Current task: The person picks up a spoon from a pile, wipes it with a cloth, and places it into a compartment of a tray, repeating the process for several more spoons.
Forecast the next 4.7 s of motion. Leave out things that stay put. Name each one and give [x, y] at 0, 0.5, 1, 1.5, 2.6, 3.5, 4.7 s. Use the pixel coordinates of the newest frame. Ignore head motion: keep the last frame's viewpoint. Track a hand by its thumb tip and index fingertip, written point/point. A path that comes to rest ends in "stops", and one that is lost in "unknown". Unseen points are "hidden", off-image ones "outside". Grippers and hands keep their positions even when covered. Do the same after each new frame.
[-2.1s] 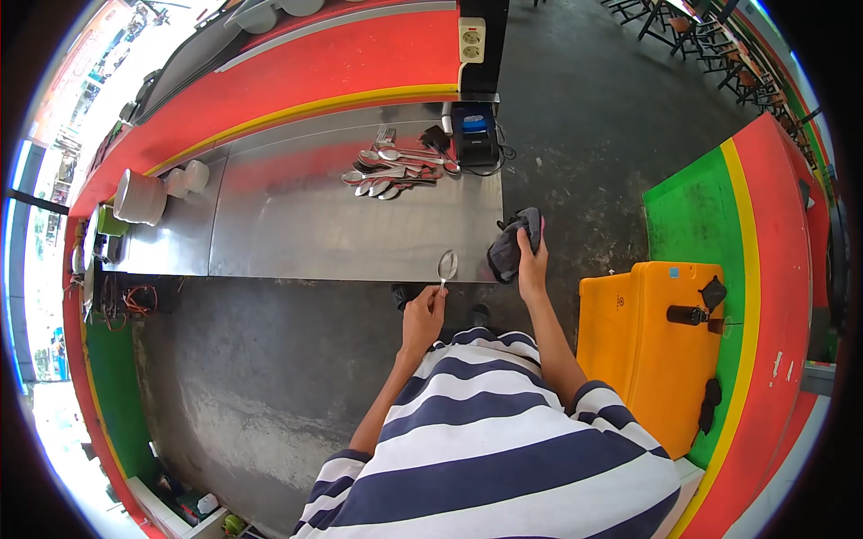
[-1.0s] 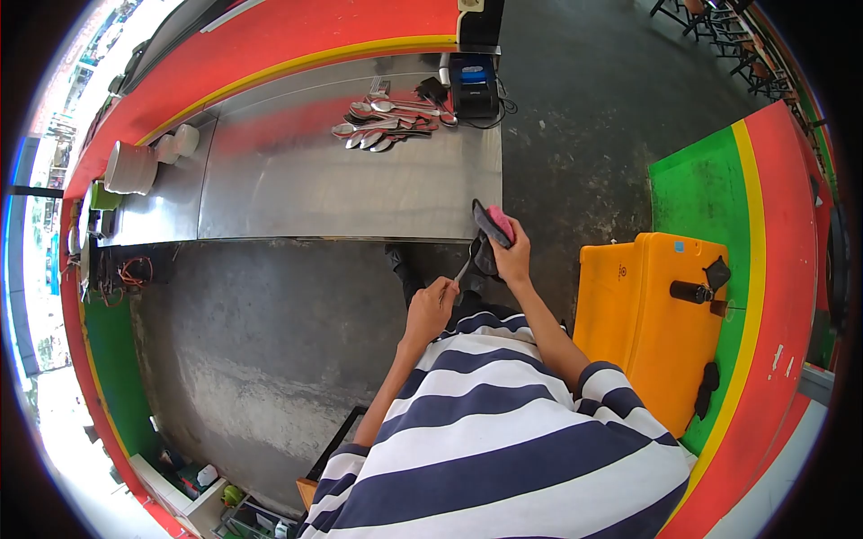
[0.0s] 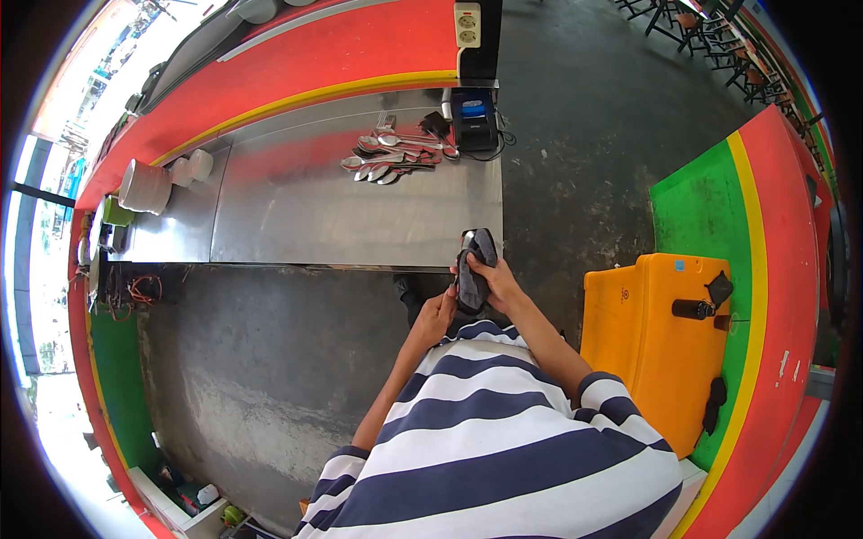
pink and grey cloth: [475, 269] [499, 263] [456, 243] [485, 242] [421, 184] stops
metal spoon: [461, 263] [460, 292] [461, 285] [462, 277] [380, 185] [367, 82] outside
left hand: [452, 289]/[453, 312] [444, 308]/[434, 323] [435, 275]/[441, 301] [454, 294]/[445, 316] [367, 208]/[372, 235] [364, 118]/[364, 120] outside
right hand: [469, 256]/[464, 254] [501, 237]/[499, 239] [459, 248]/[461, 233] [479, 233]/[481, 228] [397, 191]/[390, 184] [354, 95]/[356, 90] outside

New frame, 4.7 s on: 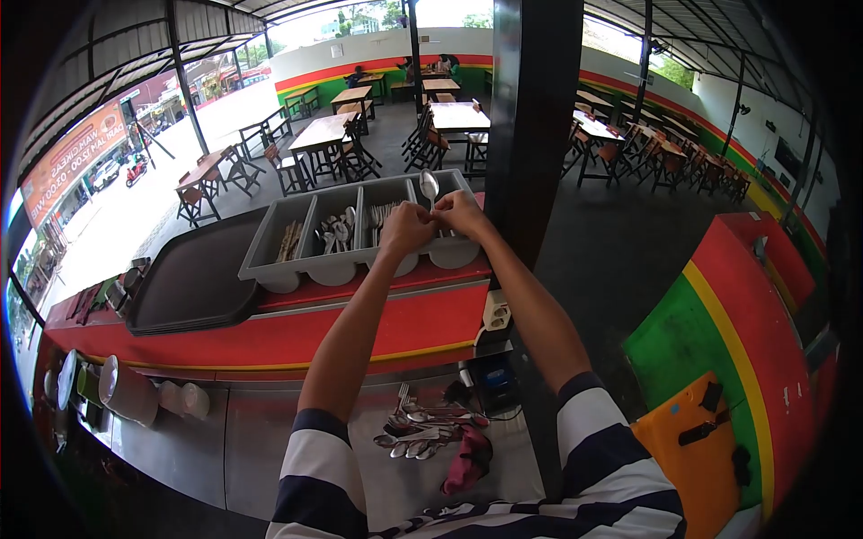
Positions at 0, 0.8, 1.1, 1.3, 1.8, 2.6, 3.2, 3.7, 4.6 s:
pink and grey cloth: [468, 459] [468, 459] [468, 459] [468, 459] [468, 459] [468, 459] [460, 463] [441, 514] outside
metal spoon: [431, 199] [438, 223] hidden hidden hidden hidden hidden hidden hidden
metal spoon: hidden hidden hidden hidden hidden [412, 445] [403, 486] [428, 495] outside
left hand: [438, 223]/[428, 220] [430, 216]/[428, 215] [429, 231]/[430, 228] [431, 291]/[431, 286] [431, 487]/[434, 484] [419, 489]/[423, 490] [410, 505]/[418, 508] [436, 529]/[441, 528] outside
right hand: [431, 214]/[436, 213] [434, 211]/[435, 205] [438, 215]/[437, 214] [435, 264]/[433, 260] [432, 466]/[429, 455] [429, 449]/[432, 449] [448, 485]/[451, 472] [446, 523]/[445, 518] outside

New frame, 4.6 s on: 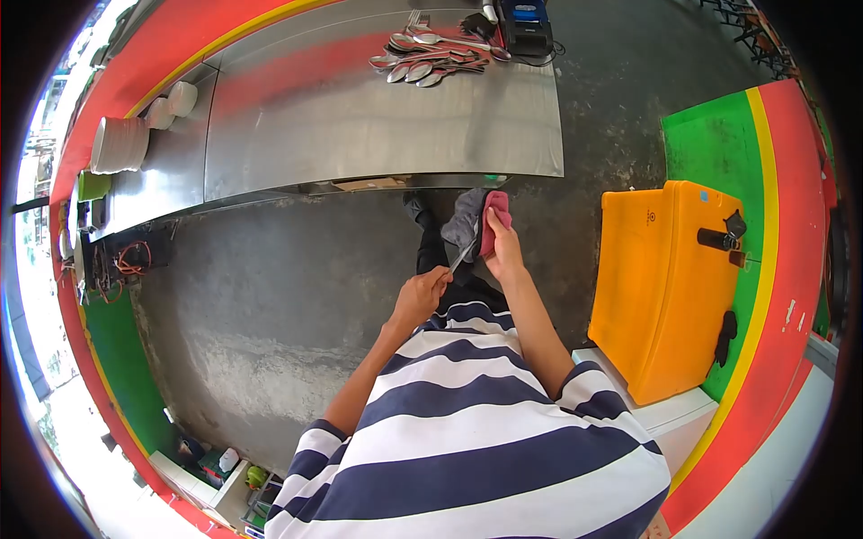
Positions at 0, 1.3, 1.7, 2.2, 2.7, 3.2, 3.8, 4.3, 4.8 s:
pink and grey cloth: [479, 222] [507, 196] [509, 184] [512, 203] [512, 206] [501, 210] [492, 211] [461, 200] [435, 137]
metal spoon: [461, 256] [474, 230] [467, 204] [477, 246] [472, 217] [468, 254] [472, 201] [469, 176] [419, 130]
left hand: [446, 275]/[447, 279] [456, 265]/[451, 281] [457, 244]/[456, 262] [468, 271]/[457, 281] [461, 260]/[457, 278] [462, 270]/[450, 285] [455, 248]/[454, 269] [439, 232]/[436, 226] [401, 172]/[404, 188]
right hand: [491, 210]/[484, 207] [505, 192]/[508, 198] [511, 197]/[508, 186] [500, 205]/[509, 210] [522, 207]/[512, 198] [494, 206]/[500, 204] [495, 211]/[490, 208] [454, 187]/[456, 193] [427, 114]/[430, 118]

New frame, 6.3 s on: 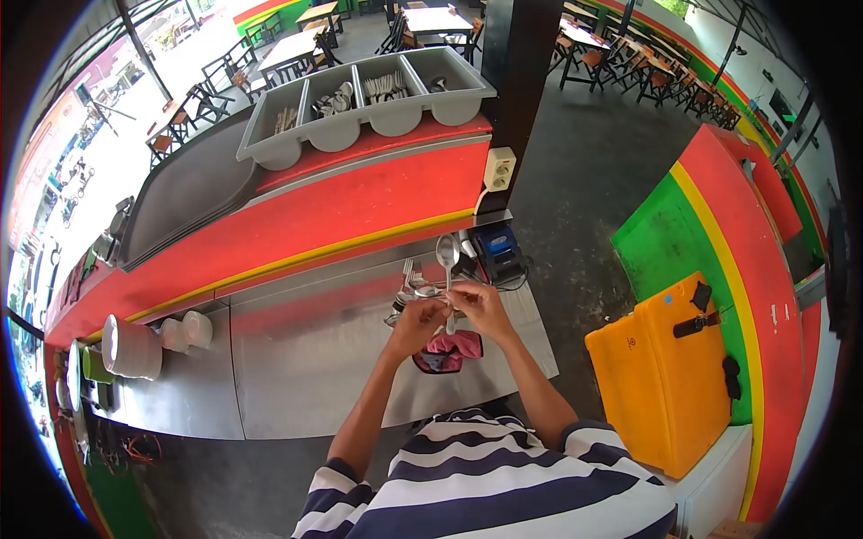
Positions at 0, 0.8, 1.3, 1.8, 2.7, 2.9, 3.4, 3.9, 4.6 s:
pink and grey cloth: [446, 352] [446, 352] [446, 352] [446, 352] [446, 352] [450, 366] [445, 375] [443, 374] [415, 398]
metal spoon: [448, 276] [437, 38] [439, 63] hidden hidden hidden hidden hidden hidden
metal spoon: hidden hidden hidden hidden hidden hidden hidden [391, 336] [408, 367]
left hand: [448, 314]/[448, 315] [444, 68]/[436, 70] [444, 79]/[431, 85] [436, 81]/[433, 78] [434, 367]/[434, 365] [416, 354]/[411, 349] [411, 340]/[406, 330] [381, 344]/[381, 343] [408, 356]/[405, 359]
right hand: [450, 297]/[447, 296] [441, 54]/[440, 55] [435, 73]/[439, 77] [439, 85]/[446, 75] [445, 391]/[439, 366] [437, 393]/[436, 368] [436, 396]/[435, 377] [444, 384]/[442, 370] [416, 379]/[414, 381]

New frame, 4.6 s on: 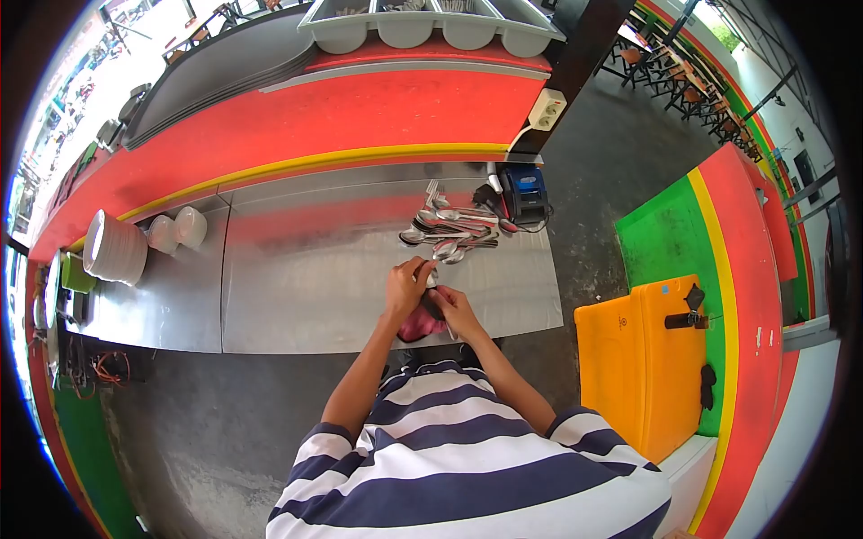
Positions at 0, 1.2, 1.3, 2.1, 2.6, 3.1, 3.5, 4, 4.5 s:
pink and grey cloth: [423, 318] [436, 325] [437, 298] [448, 277] [446, 293] [451, 293] [461, 265] [441, 285] [483, 263]
metal spoon: [429, 278] [378, 272] [397, 276] [434, 300] [436, 281] [436, 302] [428, 292] [433, 303] [434, 290]
left hand: [432, 264]/[426, 268] [382, 278]/[391, 284] [399, 287]/[403, 291] [431, 308]/[435, 308] [428, 303]/[432, 305] [434, 313]/[434, 314] [424, 310]/[426, 310] [435, 312]/[437, 312] [430, 306]/[431, 312]
right hand: [432, 295]/[427, 298] [450, 300]/[444, 309] [460, 274]/[449, 277] [451, 262]/[462, 254] [449, 280]/[445, 279] [449, 276]/[452, 276] [482, 253]/[467, 247] [447, 280]/[453, 267] [500, 250]/[491, 247]

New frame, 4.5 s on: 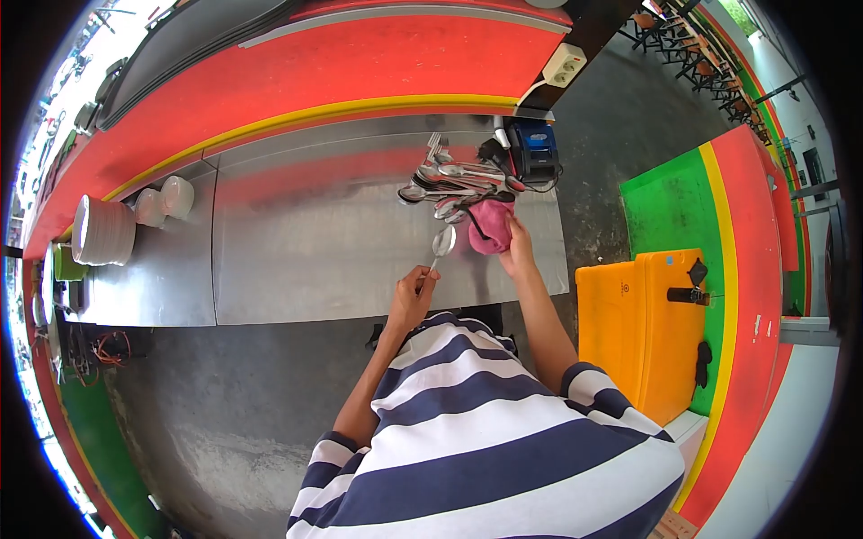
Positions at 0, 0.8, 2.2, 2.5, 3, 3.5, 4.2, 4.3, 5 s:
pink and grey cloth: [489, 225] [460, 248] [433, 278] [438, 286] [438, 288] [450, 277] [458, 245] [464, 241] [465, 230]
metal spoon: [437, 256] [455, 251] [413, 255] [406, 253] [402, 253] [401, 271] [442, 268] [442, 267] [452, 246]
left hand: [432, 273]/[434, 279] [443, 279]/[447, 289] [418, 255]/[424, 258] [403, 250]/[413, 251] [411, 260]/[412, 261] [395, 261]/[404, 262] [433, 287]/[442, 297] [432, 287]/[440, 298] [446, 269]/[455, 282]
right hand: [509, 213]/[499, 208] [473, 236]/[467, 233] [427, 277]/[423, 268] [431, 289]/[428, 279] [431, 290]/[429, 279] [475, 258]/[463, 255] [457, 237]/[465, 231] [464, 232]/[472, 226] [452, 262]/[449, 258]

